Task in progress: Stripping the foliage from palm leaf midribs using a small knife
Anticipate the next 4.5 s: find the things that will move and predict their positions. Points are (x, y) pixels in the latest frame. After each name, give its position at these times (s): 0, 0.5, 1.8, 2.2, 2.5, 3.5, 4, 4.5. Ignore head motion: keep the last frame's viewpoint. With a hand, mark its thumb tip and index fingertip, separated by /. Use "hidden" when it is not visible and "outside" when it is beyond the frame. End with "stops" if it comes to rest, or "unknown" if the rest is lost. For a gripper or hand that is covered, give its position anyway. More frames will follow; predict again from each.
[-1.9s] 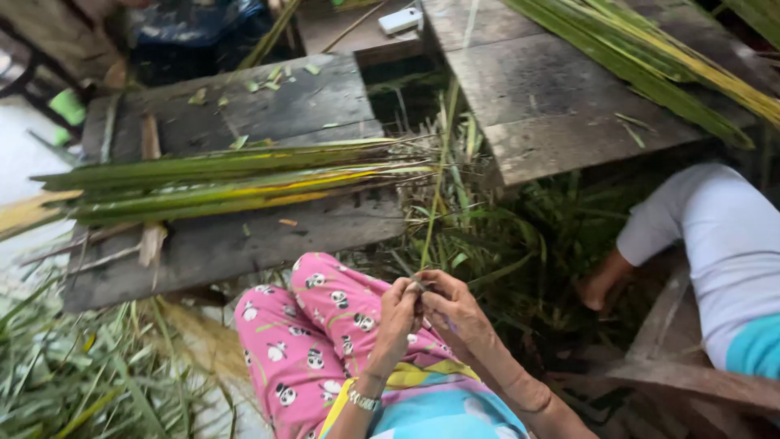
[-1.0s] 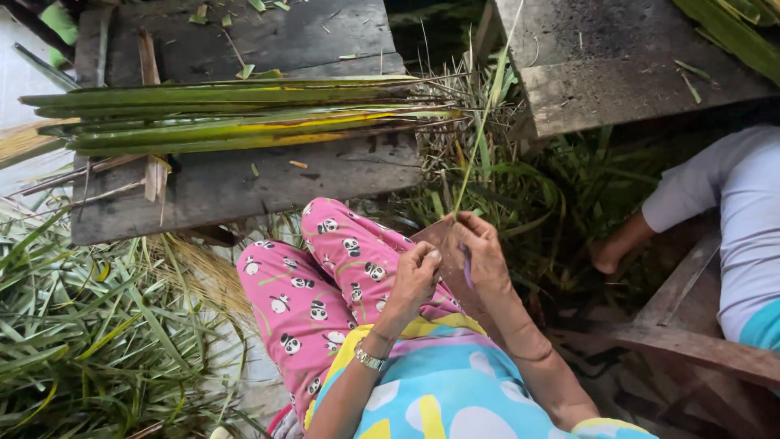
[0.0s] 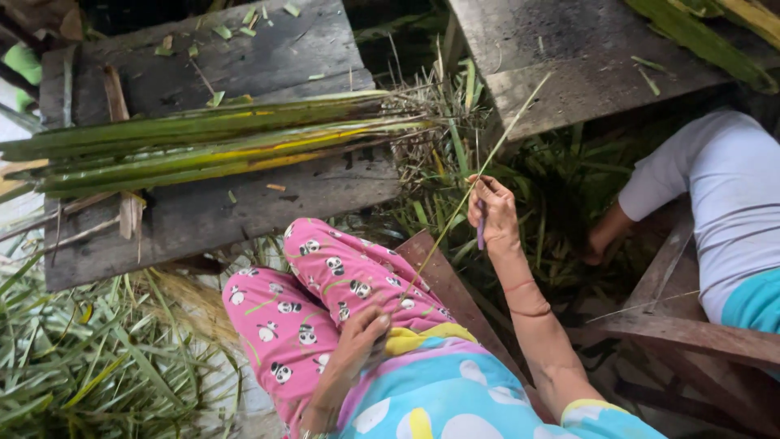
small knife with purple handle: (480, 210) (509, 186) (414, 255) (419, 245) (434, 252) (485, 219) (515, 198) (540, 190)
thin yellow-green palm midrib: (469, 195) (437, 240) (471, 169) (491, 146) (477, 157) (463, 226) (422, 268) (381, 223)
left hand: (387, 321)/(382, 328) (327, 363)/(326, 368) (414, 266)/(420, 266) (420, 261)/(423, 257) (423, 262)/(425, 259) (366, 350)/(367, 352) (296, 394)/(298, 395) (292, 369)/(300, 359)
right hand: (478, 181)/(472, 179) (515, 158)/(507, 156) (416, 268)/(409, 255) (424, 259)/(420, 250) (428, 245)/(429, 243) (483, 201)/(479, 200) (519, 175)/(511, 177) (535, 178)/(533, 177)

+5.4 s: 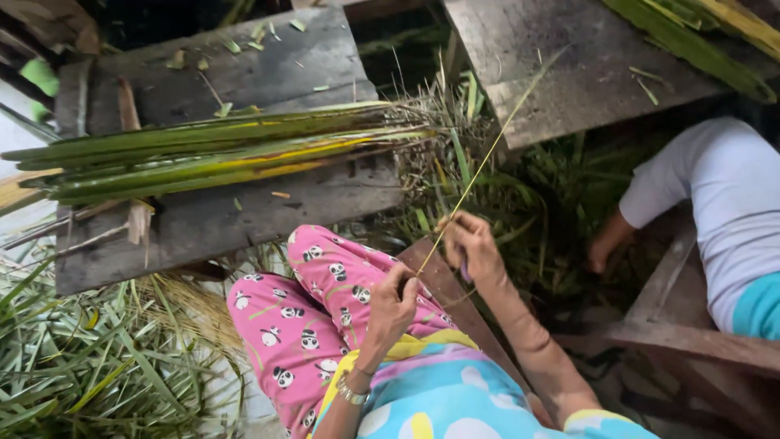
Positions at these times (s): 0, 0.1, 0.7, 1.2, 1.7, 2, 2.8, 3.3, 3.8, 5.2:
small knife with purple handle: (458, 246) (472, 240) (497, 225) (549, 197) (403, 291) (422, 270) (493, 235) (529, 201) (520, 227) (450, 247)
thin yellow-green palm midrib: (475, 177) (476, 192) (459, 237) (460, 196) (461, 157) (473, 176) (436, 263) (393, 289) (194, 218) (420, 267)
left hand: (417, 282)/(422, 284) (411, 294)/(415, 295) (354, 352)/(355, 352) (305, 358)/(308, 356) (379, 302)/(383, 301) (408, 295)/(413, 298) (346, 367)/(350, 374) (268, 412)/(274, 411) (268, 350)/(265, 338) (415, 271)/(418, 287)
right hand: (448, 226)/(442, 226) (463, 218)/(457, 216) (494, 199)/(486, 199) (555, 177)/(549, 172) (409, 300)/(397, 280) (422, 282)/(413, 278) (491, 207)/(480, 208) (531, 183)/(524, 180) (490, 219)/(510, 195) (443, 239)/(441, 232)

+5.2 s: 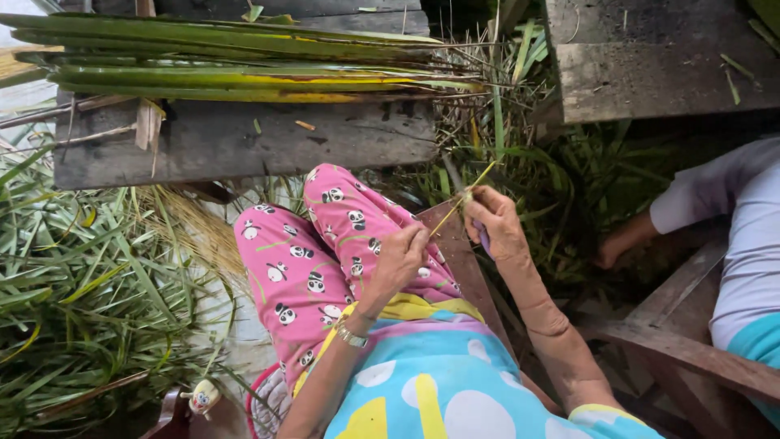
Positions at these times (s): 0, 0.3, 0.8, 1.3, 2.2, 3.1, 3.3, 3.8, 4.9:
small knife with purple handle: (472, 213) (453, 227) (496, 196) (473, 227) (530, 192) (513, 204) (449, 227) (536, 180) (491, 217)
thin yellow-green palm midrib: (436, 229) (436, 230) (428, 245) (430, 232) (411, 250) (417, 240) (435, 231) (414, 259) (420, 236)
left hand: (430, 233)/(430, 249) (432, 240)/(435, 241) (429, 249)/(427, 254) (428, 236)/(428, 238) (415, 252)/(415, 245) (420, 245)/(420, 249) (434, 236)/(437, 236) (417, 264)/(417, 269) (423, 238)/(425, 243)
right hand: (465, 204)/(465, 197) (450, 225)/(447, 213) (488, 180)/(482, 180) (461, 218)/(456, 204) (532, 180)/(532, 178) (506, 187)/(509, 202) (446, 229)/(443, 215) (538, 163)/(535, 166) (478, 202)/(472, 201)

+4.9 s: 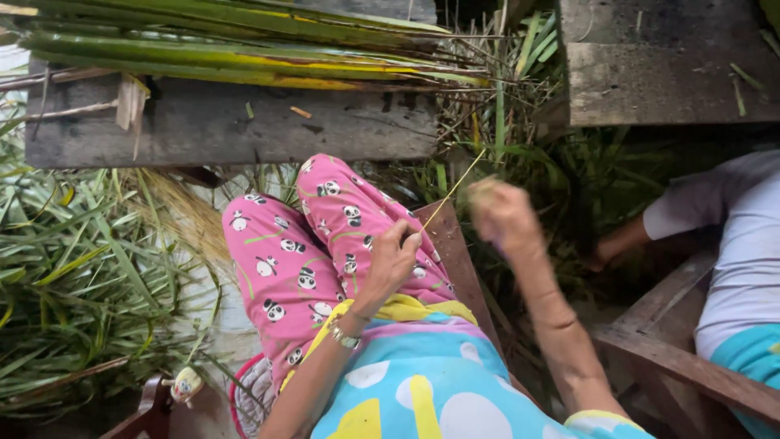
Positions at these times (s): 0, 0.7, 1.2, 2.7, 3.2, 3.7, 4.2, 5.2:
small knife with purple handle: (490, 219) (527, 182) (453, 228) (483, 224) (483, 213) (437, 239) (488, 194) (493, 222)
thin yellow-green palm midrib: (417, 235) (414, 250) (428, 237) (416, 239) (424, 247) (428, 228) (405, 253) (154, 292)
left hand: (420, 238)/(421, 243) (412, 257)/(414, 264) (427, 243)/(429, 246) (413, 242)/(421, 253) (416, 251)/(422, 263) (420, 232)/(428, 244) (390, 266)/(398, 272) (153, 298)/(149, 297)
right hand: (477, 204)/(471, 202) (529, 166)/(522, 167) (446, 229)/(445, 224) (473, 215)/(463, 194) (479, 186)/(468, 183) (437, 240)/(437, 230) (492, 169)/(485, 164) (487, 209)/(486, 208)

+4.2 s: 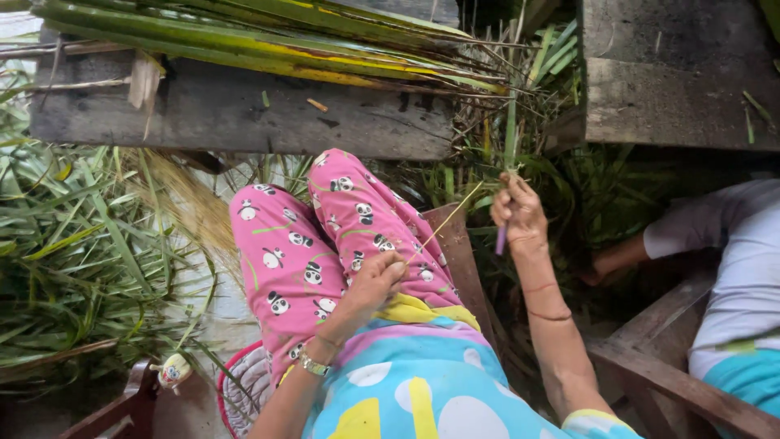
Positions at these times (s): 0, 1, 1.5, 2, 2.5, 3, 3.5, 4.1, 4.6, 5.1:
small knife with purple handle: (505, 201) (505, 230) (491, 228) (507, 220) (530, 170) (520, 177) (503, 223) (495, 188) (456, 185) (443, 175)
thin yellow-green palm midrib: (418, 252) (164, 269) (97, 259) (174, 246) hidden hidden hidden hidden hidden hidden
dry brown palm leaf: (149, 46) (149, 46) (149, 46) (149, 46) (149, 46) (149, 46) (149, 46) (149, 46) (149, 46) (218, 65)
left hand: (402, 264)/(410, 270) (162, 274)/(158, 273) (134, 258)/(124, 257) (213, 271)/(208, 264) (239, 247)/(235, 240) (526, 226)/(511, 206) (495, 252)/(492, 245) (490, 228)/(486, 215) (239, 110)/(205, 94) (263, 118)/(266, 122)
right hand: (510, 176)/(504, 171) (501, 216)/(500, 215) (489, 222)/(486, 220) (503, 213)/(503, 210) (533, 174)/(532, 175) (514, 178)/(520, 172) (546, 159)/(568, 154) (490, 193)/(485, 192) (458, 197)/(452, 198) (443, 188)/(440, 187)

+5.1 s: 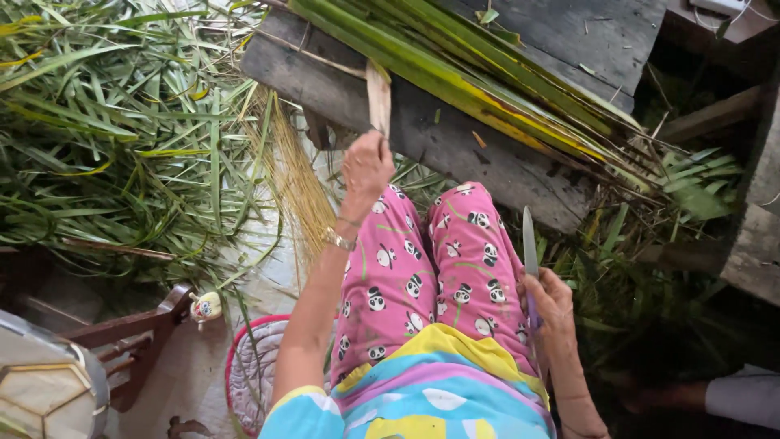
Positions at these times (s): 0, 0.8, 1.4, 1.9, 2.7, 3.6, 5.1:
small knife with purple handle: (531, 268) (522, 233) (557, 230) (606, 306) (518, 316) (519, 314) (551, 338)
dry brown palm leaf: (379, 85) (394, 110) (541, 242) (614, 265) (618, 228) (584, 217) (751, 294)
left hand: (381, 140)/(382, 145) (437, 147)/(442, 153) (633, 403)/(639, 379) (486, 245)/(496, 214) (491, 262)/(491, 264) (476, 272)/(478, 266) (540, 302)/(545, 299)
right hand: (527, 280)/(522, 277) (512, 247)/(513, 235) (567, 255)/(560, 244) (633, 275)/(618, 294) (510, 334)/(520, 315) (509, 331)/(518, 313) (565, 302)/(567, 314)

